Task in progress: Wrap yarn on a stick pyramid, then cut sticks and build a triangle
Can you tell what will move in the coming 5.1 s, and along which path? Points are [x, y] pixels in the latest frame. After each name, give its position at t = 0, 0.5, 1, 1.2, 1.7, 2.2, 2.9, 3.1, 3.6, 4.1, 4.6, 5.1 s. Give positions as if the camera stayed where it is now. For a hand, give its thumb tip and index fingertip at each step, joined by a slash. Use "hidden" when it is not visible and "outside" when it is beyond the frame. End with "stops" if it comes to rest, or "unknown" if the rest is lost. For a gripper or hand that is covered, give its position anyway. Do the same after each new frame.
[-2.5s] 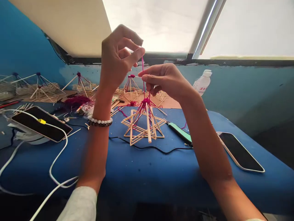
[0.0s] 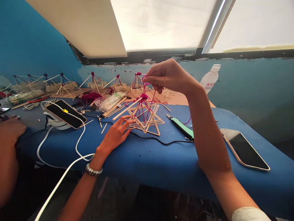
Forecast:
magenta yarn: [145, 91] [143, 90] [143, 89] [143, 85] [141, 87] [145, 91] [147, 92] stops
left hand: [131, 129]/[136, 122] [135, 112]/[134, 115] [146, 92]/[143, 94] [144, 86]/[142, 91] [142, 79]/[144, 83] [148, 82]/[149, 88] [150, 83]/[152, 88] [152, 84]/[152, 90] [150, 83]/[150, 87] [151, 85]/[150, 91] [152, 84]/[152, 90] [150, 83]/[151, 88]
right hand: [141, 83]/[146, 82] [138, 78]/[144, 77] [137, 73]/[145, 78] [139, 68]/[144, 73] [143, 67]/[145, 68] [144, 74]/[146, 74] [144, 71]/[147, 71] [142, 72]/[144, 69] [148, 67]/[150, 66] [144, 89]/[140, 86] [146, 79]/[151, 78] [151, 73]/[157, 69]

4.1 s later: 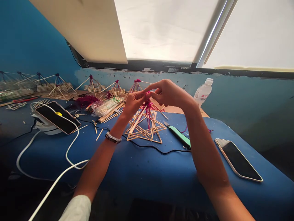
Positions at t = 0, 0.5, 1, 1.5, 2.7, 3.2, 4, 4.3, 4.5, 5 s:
magenta yarn: [148, 100] [149, 98] [149, 99] [148, 100] [147, 100] [145, 104] [144, 107] [139, 110] [141, 111] [142, 113]
left hand: [153, 93]/[151, 99] [155, 93]/[153, 98] [151, 91]/[151, 96] [150, 91]/[148, 94] [148, 95]/[147, 94] [140, 103]/[137, 104] [130, 109]/[128, 107] [114, 121]/[112, 117] [115, 106]/[115, 106] [110, 125]/[110, 124]
right hand: [146, 97]/[142, 94] [149, 88]/[153, 87] [153, 82]/[158, 78] [151, 98]/[145, 99] [148, 102]/[151, 103] [158, 106]/[158, 109] [156, 162]/[154, 162] [158, 155]/[158, 155] [158, 129]/[162, 130] [156, 124]/[162, 125]

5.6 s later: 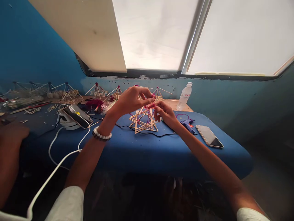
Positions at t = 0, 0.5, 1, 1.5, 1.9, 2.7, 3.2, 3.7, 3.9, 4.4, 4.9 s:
magenta yarn: [151, 103] [148, 100] [145, 99] [148, 100] [149, 99] [152, 97] [154, 93] [152, 99] [151, 99] [148, 102] [148, 105]
left hand: [153, 100]/[152, 101] [153, 84]/[152, 89] [146, 93]/[147, 96] [150, 98]/[150, 105] [151, 98]/[153, 104] [154, 95]/[154, 98] [156, 97]/[155, 101] [154, 95]/[155, 99] [155, 96]/[155, 100] [147, 94]/[147, 97] [144, 111]/[144, 113]
right hand: [154, 106]/[156, 108] [151, 97]/[151, 98] [150, 91]/[149, 94] [146, 93]/[144, 96] [147, 90]/[145, 92] [151, 88]/[150, 91] [160, 78]/[158, 73] [152, 105]/[151, 102] [149, 106]/[149, 103] [149, 107]/[149, 106] [149, 107]/[149, 107]

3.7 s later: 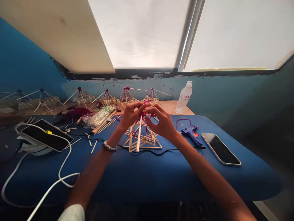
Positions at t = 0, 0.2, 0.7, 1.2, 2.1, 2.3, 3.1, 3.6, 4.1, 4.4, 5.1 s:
magenta yarn: [145, 109] [144, 110] [140, 113] [140, 117] [137, 120] [138, 121] [139, 121] [142, 117] [144, 117] [143, 116] [147, 116]
left hand: [148, 105]/[149, 108] [148, 106]/[149, 109] [137, 103]/[138, 107] [136, 125]/[136, 128] [132, 123]/[130, 128] [133, 125]/[129, 129] [141, 124]/[138, 126] [148, 125]/[144, 129] [146, 127]/[142, 129] [138, 124]/[139, 123] [145, 118]/[148, 116]
right hand: [146, 118]/[144, 115] [142, 119]/[141, 116] [141, 121]/[141, 120] [142, 121]/[142, 121] [141, 120]/[141, 122] [141, 119]/[137, 120] [141, 120]/[137, 122] [151, 120]/[147, 119] [143, 124]/[142, 124] [145, 122]/[146, 124] [151, 118]/[153, 121]

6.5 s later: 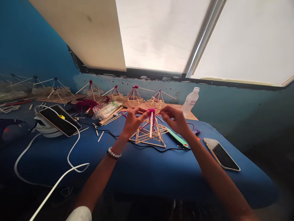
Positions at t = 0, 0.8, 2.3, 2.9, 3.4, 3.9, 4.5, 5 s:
left hand: [152, 111]/[148, 114] [151, 117]/[150, 121] [150, 123]/[147, 121] [151, 123]/[148, 120] [148, 116]/[144, 121] [157, 121]/[152, 115] [155, 115]/[152, 118] [155, 115]/[154, 116]
right hand: [159, 112]/[159, 115] [150, 116]/[147, 119] [150, 116]/[151, 120] [152, 115]/[152, 120] [153, 115]/[152, 120] [155, 115]/[153, 121] [154, 116]/[154, 121] [150, 120]/[149, 126]

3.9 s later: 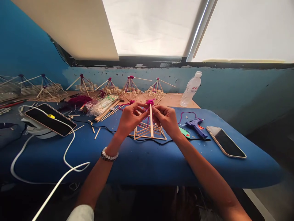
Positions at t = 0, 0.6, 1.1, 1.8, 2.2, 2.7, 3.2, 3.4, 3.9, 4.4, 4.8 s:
left hand: [154, 113]/[149, 107] [151, 107]/[149, 110] [152, 106]/[151, 108] [151, 106]/[149, 105] [148, 105]/[145, 100] [147, 106]/[144, 104] [147, 106]/[143, 104] [147, 107]/[143, 103] [150, 107]/[147, 102] [149, 108]/[149, 104] [149, 106]/[148, 106]
right hand: [151, 106]/[150, 113] [150, 108]/[151, 114] [146, 113]/[146, 119] [153, 109]/[153, 114] [151, 109]/[150, 110] [153, 112]/[149, 115] [148, 110]/[145, 110] [146, 108]/[144, 111] [146, 106]/[146, 109] [147, 109]/[147, 110] [148, 108]/[146, 108]

